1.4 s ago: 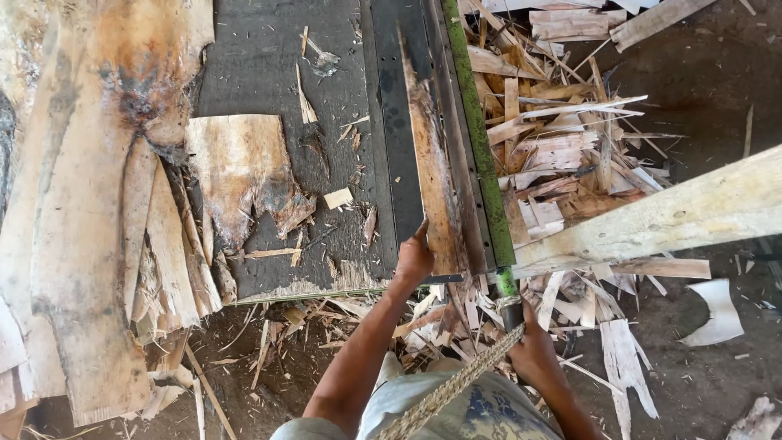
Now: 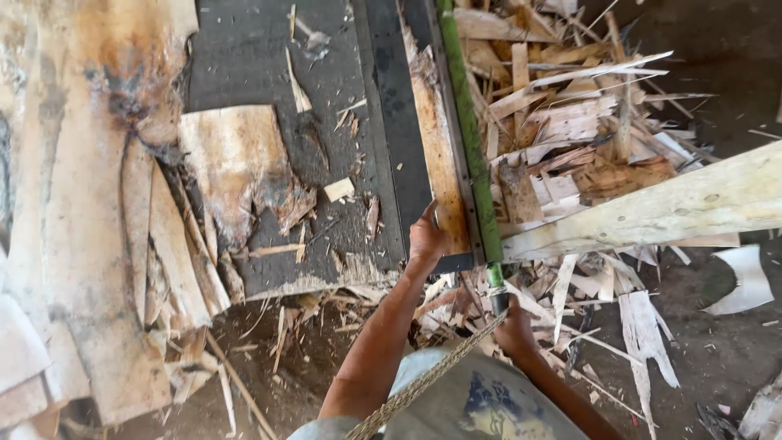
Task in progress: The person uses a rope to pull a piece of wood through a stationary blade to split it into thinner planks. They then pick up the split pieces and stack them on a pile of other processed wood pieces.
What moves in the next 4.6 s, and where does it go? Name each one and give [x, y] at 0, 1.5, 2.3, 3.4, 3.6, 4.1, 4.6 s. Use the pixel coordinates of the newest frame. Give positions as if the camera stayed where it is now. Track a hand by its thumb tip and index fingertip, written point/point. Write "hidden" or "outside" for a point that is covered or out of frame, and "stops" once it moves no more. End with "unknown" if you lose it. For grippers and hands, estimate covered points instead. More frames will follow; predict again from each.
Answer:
narrow wood veneer strip: [435, 147] [351, 194] [343, 208] [152, 361] outside hidden hidden
green cutter blade lever: [470, 141] [483, 131] [480, 142] hidden hidden hidden [270, 223]
left hand: [434, 232]/[430, 199] [262, 200]/[279, 194] [288, 261]/[294, 253] [235, 435]/[226, 411] outside [176, 365]/[154, 353] [258, 259]/[242, 245]
right hand: [498, 323]/[507, 296] [511, 321]/[533, 282] [502, 317]/[519, 297] [412, 369]/[411, 366] [372, 358]/[370, 352] outside unknown

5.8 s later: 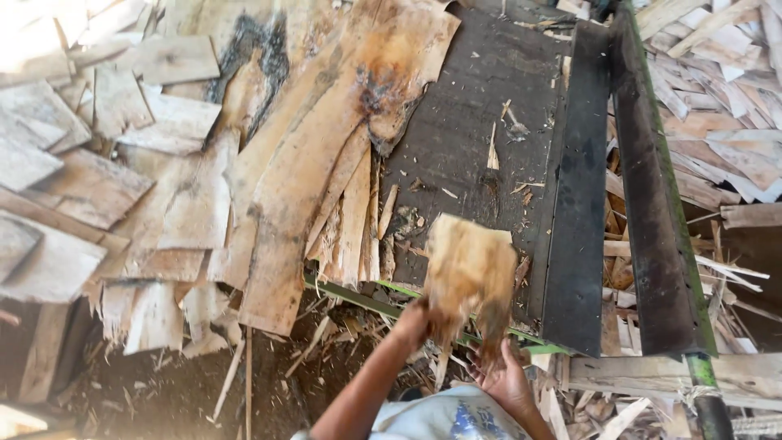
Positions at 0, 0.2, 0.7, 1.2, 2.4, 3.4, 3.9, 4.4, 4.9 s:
short wide wood veneer piece: [469, 275] [454, 287] [499, 292] [615, 329] [597, 261] [589, 269] [577, 271] [596, 262] [616, 279]
green cutter blade lever: [666, 196] [666, 196] [666, 196] [666, 196] outside outside outside stops
left hand: [440, 313]/[436, 291] [419, 333]/[414, 314] [461, 345]/[448, 341] [571, 377]/[566, 375] [565, 297]/[559, 296] [559, 308]/[538, 287] [597, 323]/[578, 286] [591, 290]/[586, 285] [556, 281]/[562, 275]
right hand: [501, 341]/[481, 341] [476, 356]/[469, 352] [516, 382]/[504, 377] outside/[627, 425] outside/[754, 427] [706, 436]/[716, 425] outside/[710, 418] [694, 438]/[701, 422] [691, 432]/[702, 416]

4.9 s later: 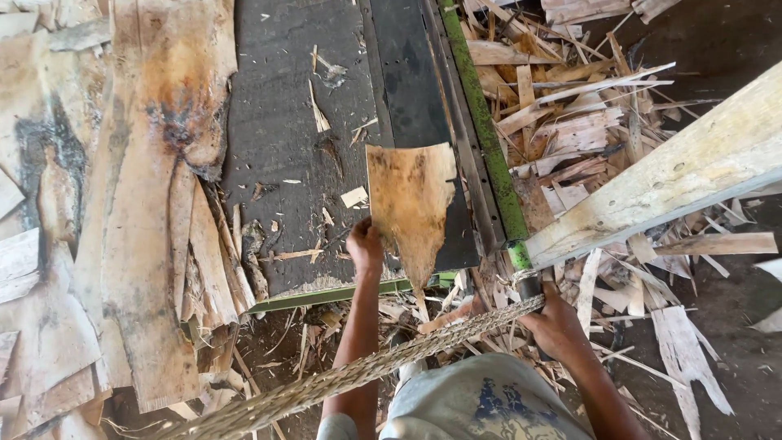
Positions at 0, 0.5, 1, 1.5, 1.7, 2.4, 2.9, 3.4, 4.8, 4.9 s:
short wide wood veneer piece: [411, 202] [430, 195] [434, 196] [418, 183] [407, 199] [417, 210] [420, 220] [427, 219] [369, 206] [370, 207]
green cutter blade lever: [486, 128] [490, 141] [479, 156] [486, 142] [488, 148] [490, 152] [491, 155] [506, 140] [488, 146] [489, 143]
left hand: [369, 228]/[376, 219] [407, 218]/[393, 202] [405, 214]/[401, 200] [407, 200]/[399, 194] [406, 221]/[397, 218] [378, 212]/[356, 210] [383, 236]/[380, 239] [387, 237]/[378, 243] [329, 233]/[330, 227] [328, 231]/[337, 228]
right hand: [517, 315]/[532, 291] [528, 330]/[543, 291] [517, 334]/[530, 306] [526, 339]/[536, 306] [524, 337]/[536, 302] [525, 332]/[540, 302] [527, 338]/[542, 302] [547, 326]/[562, 291] [521, 336]/[537, 311] [524, 338]/[539, 308]

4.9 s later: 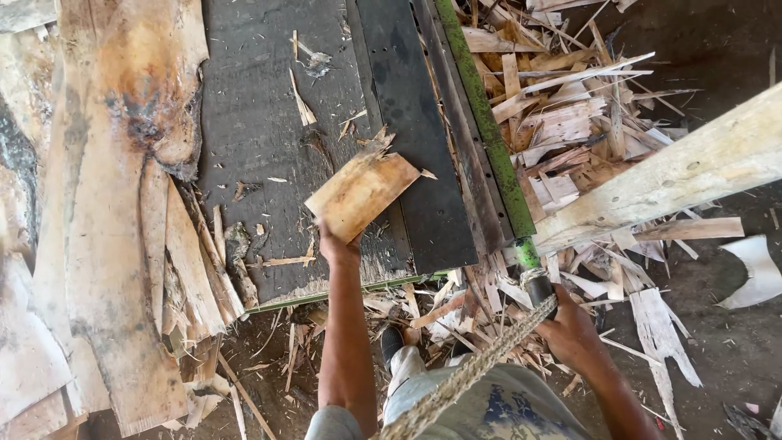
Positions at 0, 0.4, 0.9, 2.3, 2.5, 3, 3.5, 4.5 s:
short wide wood veneer piece: [363, 193] [403, 192] [418, 175] [404, 264] [402, 293] [199, 338] hidden hidden
green cutter blade lever: [486, 122] [480, 127] [483, 130] [464, 126] [457, 100] hidden hidden hidden
long plain tan veneer sheet: [51, 220] [51, 220] [51, 220] [51, 220] [51, 220] [51, 220] [51, 220] [82, 265]
left hand: [320, 221]/[329, 217] [374, 214]/[352, 199] [395, 191]/[374, 177] [376, 292]/[365, 279] [374, 320]/[361, 301] [183, 371]/[183, 357] outside [120, 351]/[122, 338]
right hand: [533, 321]/[545, 290] [535, 322]/[546, 282] [534, 321]/[546, 287] [528, 313]/[541, 295] [571, 304]/[539, 290] unknown

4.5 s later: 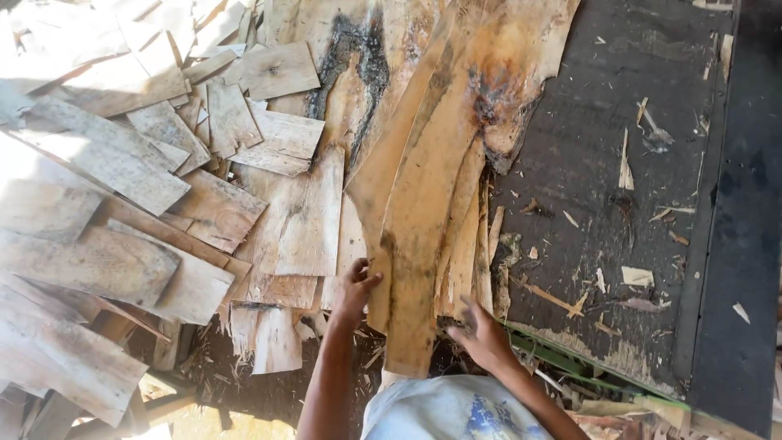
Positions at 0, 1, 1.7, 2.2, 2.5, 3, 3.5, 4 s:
long veneer sheet with dark knot: [434, 165] [457, 165] [460, 165] [464, 165] [475, 157] [546, 162] [677, 242] [681, 255]
long plain tan veneer sheet: [379, 183] [402, 165] [410, 165] [414, 165] [419, 166] [452, 146] [459, 138] [459, 138]
left hand: [381, 277]/[377, 265] [402, 275]/[399, 260] [407, 280]/[405, 268] [405, 279]/[404, 265] [392, 273]/[394, 264] [389, 271]/[385, 264] [401, 276]/[380, 254] [570, 398]/[554, 372]
right hand: [450, 332]/[461, 299] [409, 253]/[443, 225] [415, 207]/[449, 191] [429, 199]/[433, 176] [446, 210]/[444, 213] [552, 207]/[556, 182] [695, 311]/[736, 302] [588, 418]/[593, 408]

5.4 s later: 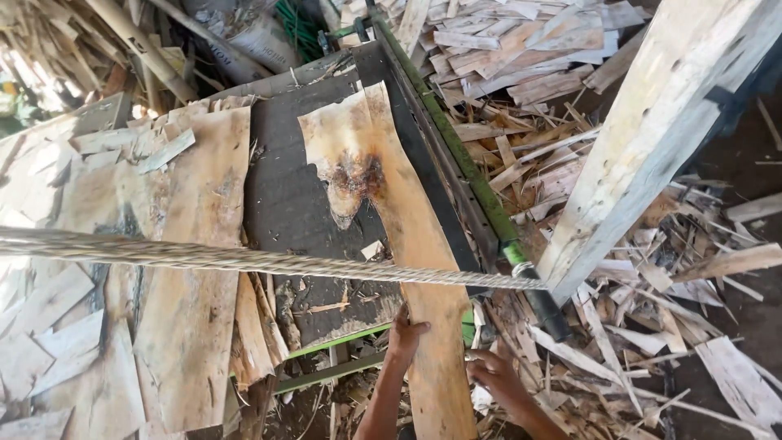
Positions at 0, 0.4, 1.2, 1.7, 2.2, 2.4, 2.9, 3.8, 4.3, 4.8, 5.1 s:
long veneer sheet with dark knot: [409, 226] [426, 224] [427, 214] [425, 209] [423, 202] [419, 209] [419, 206] [402, 208] [395, 197] [376, 182] [369, 200]
green cutter blade lever: [452, 147] [458, 150] [452, 159] [454, 163] [456, 167] [455, 171] [455, 185] [455, 171] [454, 167] [456, 173] [459, 174]
left hand: [427, 324]/[417, 298] [447, 327]/[428, 302] [461, 329]/[453, 319] [432, 291]/[434, 283] [447, 298]/[431, 275] [445, 301]/[429, 277] [446, 296]/[430, 275] [463, 303]/[423, 278] [421, 298]/[413, 277] [387, 278]/[390, 271] [381, 284]/[376, 281]
right hand: [470, 363]/[471, 353] [553, 295]/[541, 285] [513, 303]/[517, 281] [516, 312]/[523, 282] [519, 324]/[528, 290] [522, 319]/[528, 292] [516, 347]/[522, 320] [524, 325]/[530, 303] stops

